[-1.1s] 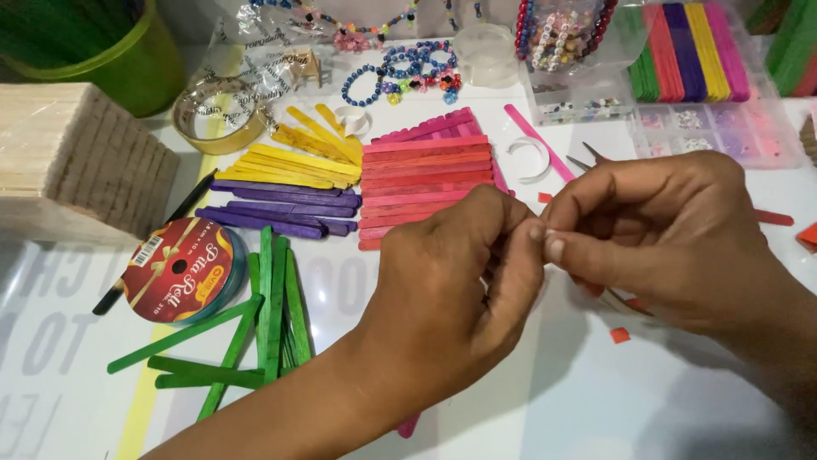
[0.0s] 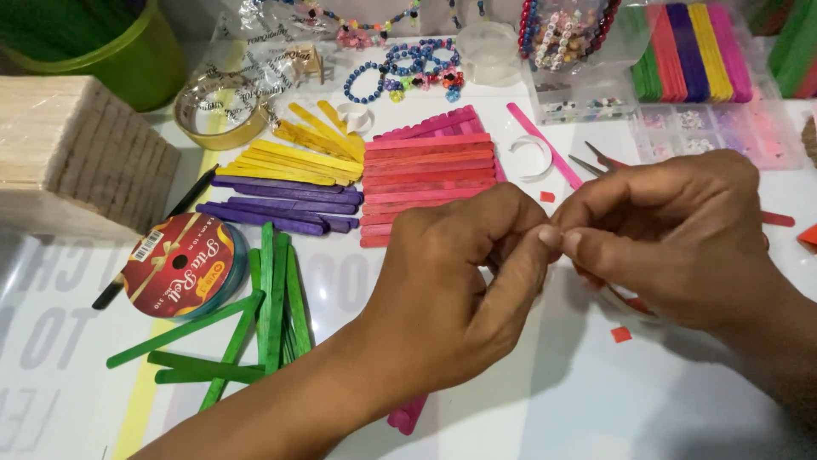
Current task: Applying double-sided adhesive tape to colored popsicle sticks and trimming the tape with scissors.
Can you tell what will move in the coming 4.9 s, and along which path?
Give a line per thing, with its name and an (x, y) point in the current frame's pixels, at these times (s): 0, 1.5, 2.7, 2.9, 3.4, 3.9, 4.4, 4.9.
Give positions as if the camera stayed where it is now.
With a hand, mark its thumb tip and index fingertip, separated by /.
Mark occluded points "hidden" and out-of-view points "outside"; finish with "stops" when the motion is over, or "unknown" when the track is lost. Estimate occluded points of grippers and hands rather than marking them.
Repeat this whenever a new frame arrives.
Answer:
small taped popsicle stick piece: (560, 238) (560, 256) (545, 239) (546, 235) (551, 239) (553, 227) (550, 211) (544, 206)
left hand: (547, 232)/(523, 265) (551, 257)/(552, 264) (549, 249)/(538, 249) (552, 248)/(545, 243) (546, 245)/(539, 252) (537, 224)/(546, 239) (549, 229)/(545, 220) (535, 219)/(528, 209)
right hand: (557, 233)/(561, 236) (565, 255)/(561, 244) (544, 235)/(554, 229) (549, 226)/(559, 222) (548, 231)/(558, 225) (558, 220)/(558, 211) (555, 210)/(556, 198) (550, 210)/(537, 201)

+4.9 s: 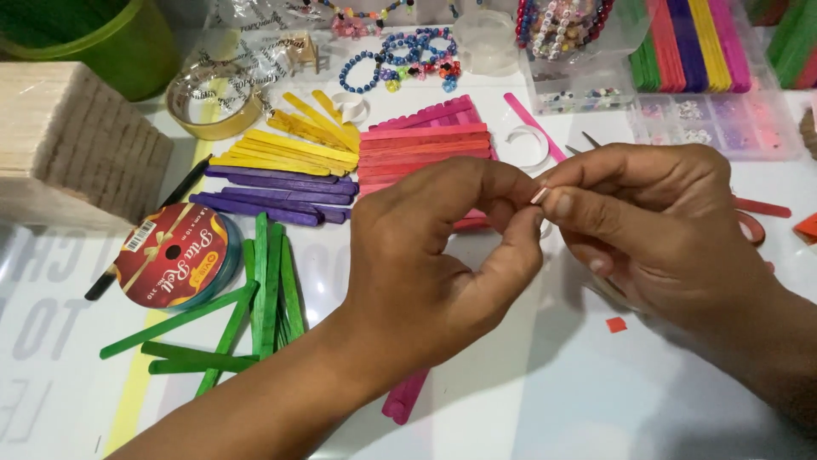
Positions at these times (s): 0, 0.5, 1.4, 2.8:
small taped popsicle stick piece: (540, 195) (573, 222) (561, 205) (530, 221)
left hand: (529, 208)/(522, 198) (564, 236)/(567, 196) (557, 219)/(558, 190) (510, 211)/(520, 235)
right hand: (546, 201)/(533, 191) (576, 222)/(553, 206) (570, 195)/(569, 190) (536, 219)/(544, 211)

